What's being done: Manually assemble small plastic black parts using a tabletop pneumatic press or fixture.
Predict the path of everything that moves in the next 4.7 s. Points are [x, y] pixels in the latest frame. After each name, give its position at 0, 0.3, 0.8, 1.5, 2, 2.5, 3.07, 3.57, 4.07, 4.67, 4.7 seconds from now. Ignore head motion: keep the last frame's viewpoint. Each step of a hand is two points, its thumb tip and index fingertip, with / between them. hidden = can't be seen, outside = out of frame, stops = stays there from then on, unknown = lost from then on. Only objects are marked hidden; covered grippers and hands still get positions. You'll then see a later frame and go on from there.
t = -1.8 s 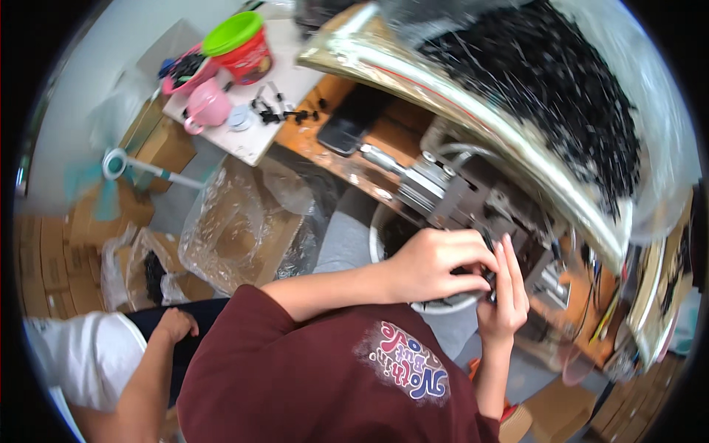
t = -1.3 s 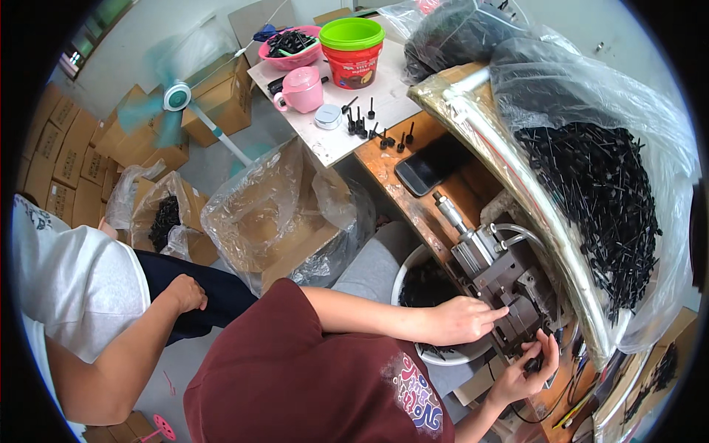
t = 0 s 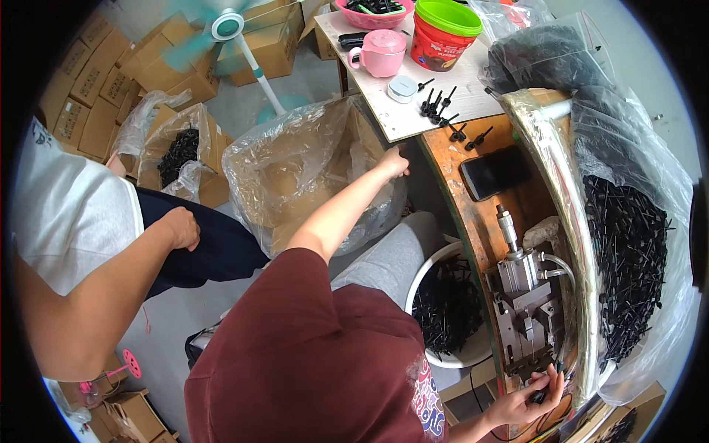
cardboard box lined with clear plastic: [310, 177] [308, 175] [305, 181] [307, 179] [301, 201] [300, 222] [300, 219] [290, 204] [378, 216] stops
bunch of black plastic stems: [539, 393] [533, 391] [535, 377] [533, 370] [533, 364] [530, 370] [524, 372] [526, 371] [508, 379] [572, 436] [565, 424]
left hand: [405, 164]/[403, 147] [402, 203]/[396, 178] [324, 237]/[324, 236] [317, 236]/[318, 232] [310, 257]/[313, 254] [314, 278]/[312, 269] [325, 265]/[325, 264] [337, 236]/[337, 238] [351, 240]/[348, 225] [494, 335]/[515, 338] [507, 343]/[530, 345]
right hand: [547, 380]/[564, 373] [542, 377]/[559, 369] [543, 360]/[555, 351] [540, 350]/[553, 342] [536, 345]/[551, 337] [534, 353]/[551, 344] [530, 354]/[546, 345] [531, 356]/[547, 344] [513, 361]/[534, 351] [585, 432]/[598, 434] [577, 415]/[592, 417]

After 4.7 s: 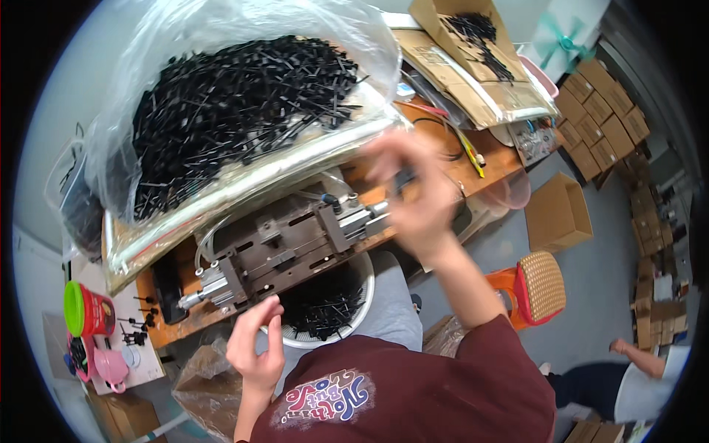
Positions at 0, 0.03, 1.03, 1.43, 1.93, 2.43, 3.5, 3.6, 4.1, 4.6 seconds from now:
bunch of black plastic stems: [403, 179] [380, 203] [344, 263] [350, 276] hidden hidden hidden hidden hidden hidden
left hand: [275, 317]/[271, 300] [276, 310]/[269, 290] [303, 290]/[298, 278] [303, 291]/[297, 280] [323, 337]/[319, 325] unknown
right hand: [404, 149]/[406, 123] [372, 178]/[370, 153] [336, 274]/[327, 244] [324, 279]/[321, 266] [309, 289]/[302, 280] [304, 292]/[300, 283] [303, 310]/[304, 294] [306, 309]/[308, 295] [309, 303]/[316, 292] [311, 295]/[320, 287]

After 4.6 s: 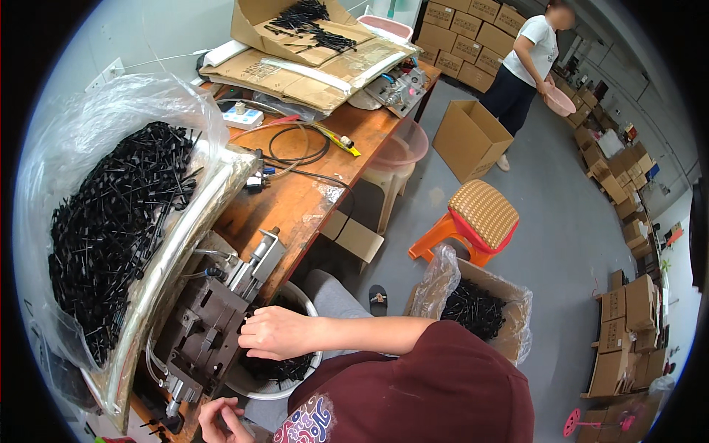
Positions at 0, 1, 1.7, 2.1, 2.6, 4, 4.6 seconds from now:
black plastic stem with cap: hidden hidden hidden hidden hidden [129, 223] [172, 289]
left hand: [219, 406]/[215, 397] [252, 401]/[234, 396] [254, 393]/[236, 394] [257, 395]/[236, 394] [264, 397]/[237, 395] [271, 384]/[250, 368] [220, 359]/[199, 343]
right hand: [250, 356]/[253, 346] [276, 356]/[280, 346] [308, 369]/[293, 363] [295, 358]/[278, 352] [248, 359]/[241, 355] [134, 229]/[134, 221] [175, 303]/[175, 310]

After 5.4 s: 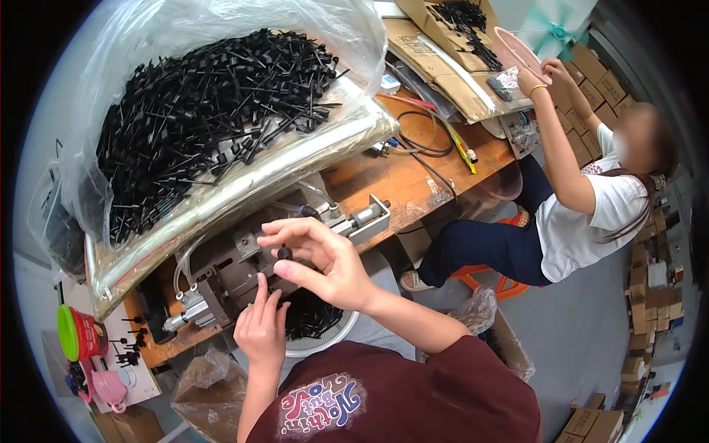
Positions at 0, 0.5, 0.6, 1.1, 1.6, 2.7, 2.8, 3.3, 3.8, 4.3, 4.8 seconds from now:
black plastic stem with cap: [284, 254] [279, 272] [277, 272] [277, 271] [276, 279] [265, 265] [261, 270] hidden hidden hidden hidden
bunch of black plastic stems: hidden hidden hidden hidden hidden hidden hidden [247, 139] [257, 136] [245, 127] [240, 185]
left hand: [284, 307]/[275, 295] [277, 311]/[272, 291] [276, 311]/[272, 292] [275, 310]/[270, 295] [276, 309]/[270, 294] [319, 349]/[311, 328] [318, 348]/[309, 327] [317, 351]/[312, 337] [320, 348]/[312, 333] [228, 206]/[208, 188] [241, 230]/[218, 204]
right hand: [281, 268]/[272, 239] [276, 285]/[274, 265] [275, 287]/[274, 267] [276, 285]/[275, 266] [275, 292]/[273, 270] [292, 304]/[283, 295] [285, 305]/[275, 290] [270, 135]/[235, 127] [267, 129]/[243, 122] [245, 130]/[237, 118] [236, 147]/[224, 158]

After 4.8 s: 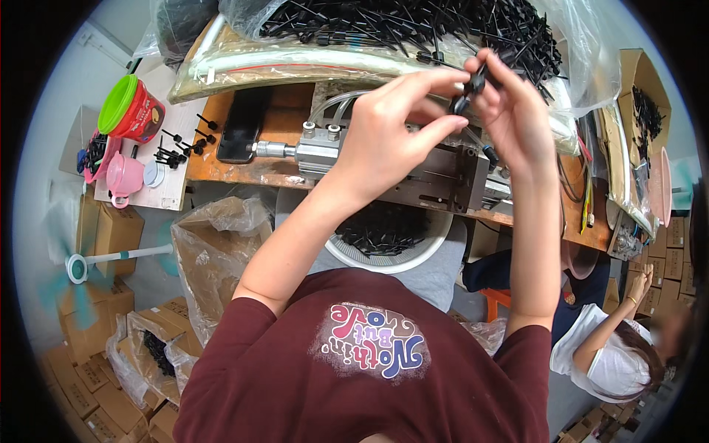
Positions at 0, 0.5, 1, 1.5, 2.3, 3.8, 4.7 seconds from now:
bunch of black plastic stems: [474, 85] [494, 174] [489, 210] [453, 233] [463, 198] [442, 209] [480, 224]
black plastic stem with cap: [459, 105] [403, 171] [407, 163] hidden hidden hidden hidden
black plastic stem with cap: hidden hidden hidden [422, 195] [403, 179] hidden hidden
left hand: [458, 120]/[460, 82] [393, 221]/[396, 205] [399, 217]/[404, 200] [412, 235]/[421, 211] [422, 241]/[428, 218] [410, 228]/[414, 211] [396, 214]/[401, 199]
right hand: [499, 58]/[480, 54] [488, 168]/[472, 166] [472, 204]/[470, 178] [440, 207]/[440, 180] [456, 190]/[435, 196] [445, 202]/[434, 168] [500, 200]/[471, 232]

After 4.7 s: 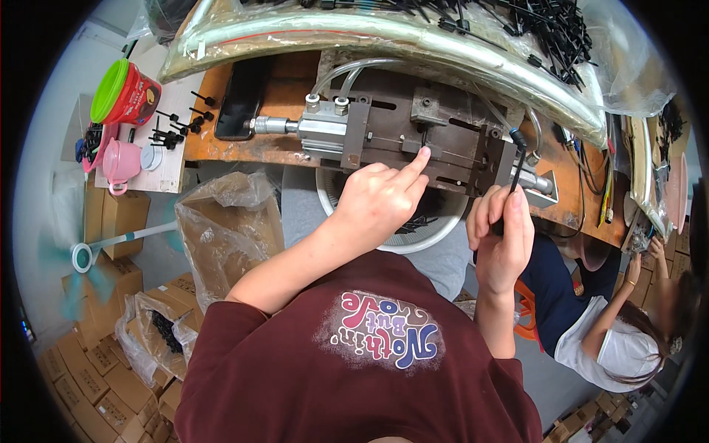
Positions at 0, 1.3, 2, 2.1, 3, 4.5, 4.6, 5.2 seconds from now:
bunch of black plastic stems: [504, 216] [448, 83] hidden hidden hidden hidden hidden hidden
black plastic stem with cap: hidden hidden [499, 32] [482, 25] [458, 20] [420, 138] [419, 138] hidden
black plastic stem with cap: hidden hidden hidden hidden hidden [504, 64] [501, 67] [435, 169]
left hand: [410, 196]/[417, 180] [402, 195]/[409, 179] [467, 52]/[472, 37] [466, 23]/[477, 6] [467, 29]/[464, 16] [408, 195]/[414, 179] [407, 195]/[414, 179] [396, 16]/[419, 3]
right hand: [528, 192]/[494, 224] [423, 99]/[446, 83] [405, 197]/[408, 191] [403, 191]/[408, 189] [406, 188]/[412, 190] [490, 64]/[503, 60] [489, 69]/[501, 63] [430, 199]/[437, 185]

